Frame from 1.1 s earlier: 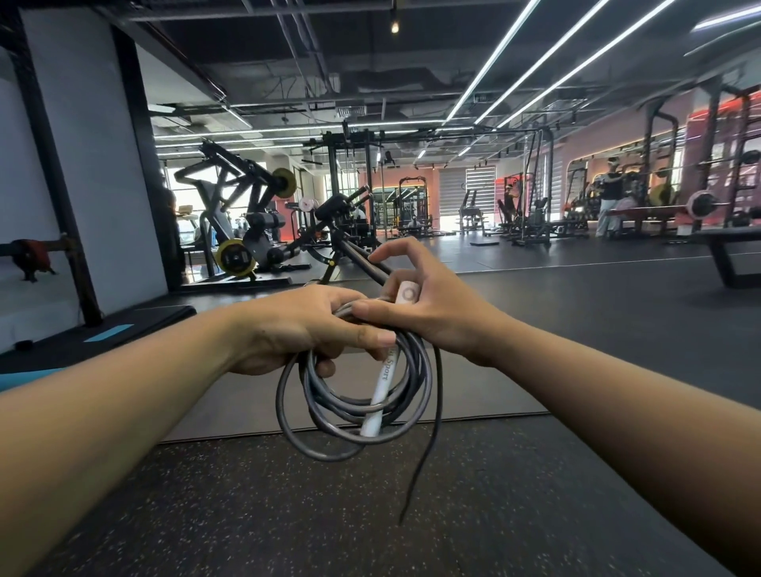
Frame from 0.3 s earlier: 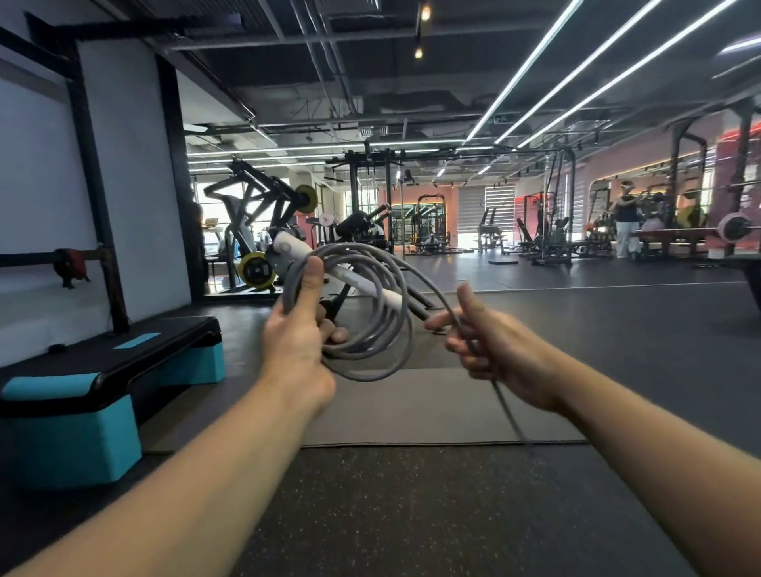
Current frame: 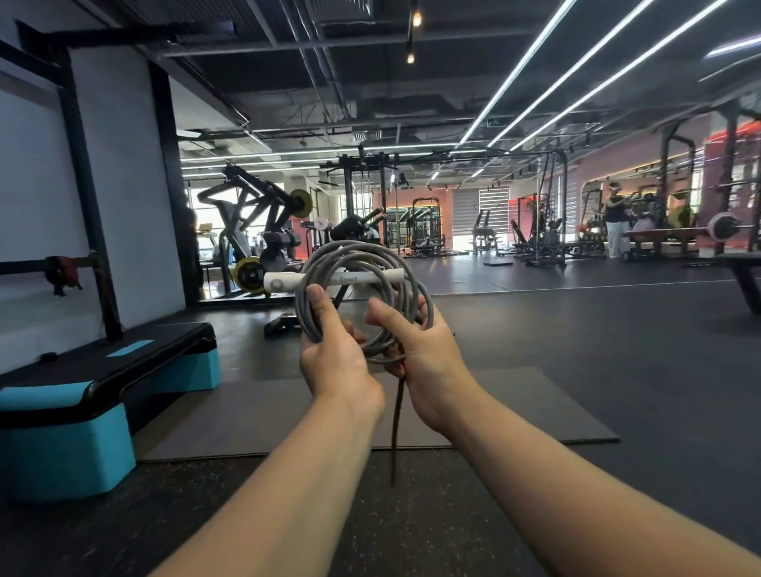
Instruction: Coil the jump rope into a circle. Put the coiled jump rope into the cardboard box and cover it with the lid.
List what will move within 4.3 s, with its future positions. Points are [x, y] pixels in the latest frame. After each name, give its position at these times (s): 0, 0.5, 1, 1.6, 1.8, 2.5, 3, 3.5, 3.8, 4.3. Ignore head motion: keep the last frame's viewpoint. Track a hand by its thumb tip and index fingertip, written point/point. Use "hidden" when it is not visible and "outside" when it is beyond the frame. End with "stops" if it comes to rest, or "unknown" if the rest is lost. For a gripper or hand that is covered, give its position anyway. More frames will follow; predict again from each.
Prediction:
gray jump rope with white handles: [360, 300] [353, 344] [369, 360] [351, 344] [321, 339] outside outside outside outside outside
left hand: [315, 282]/[348, 310] [343, 342]/[257, 265] [375, 333]/[371, 338] [335, 322]/[337, 327] [309, 301]/[306, 312] outside outside outside unknown
right hand: [365, 307]/[381, 302] [379, 333]/[364, 325] [370, 321]/[377, 290] [347, 333]/[368, 319] [328, 317]/[333, 320] outside outside outside outside outside

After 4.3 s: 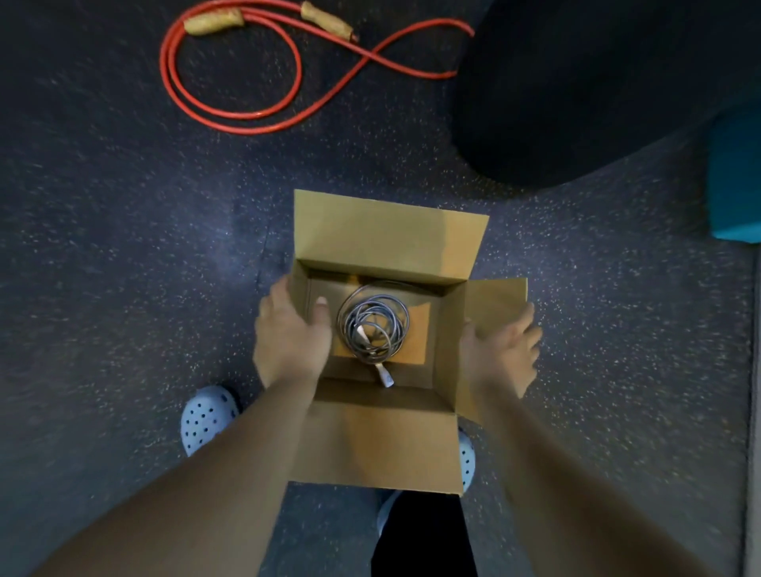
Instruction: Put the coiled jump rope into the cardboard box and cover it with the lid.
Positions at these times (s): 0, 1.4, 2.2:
left hand: [325, 298]/[291, 276] [333, 471]/[358, 441] [355, 366]/[347, 301]
right hand: [465, 321]/[525, 305] [379, 252]/[391, 244] [359, 331]/[364, 310]

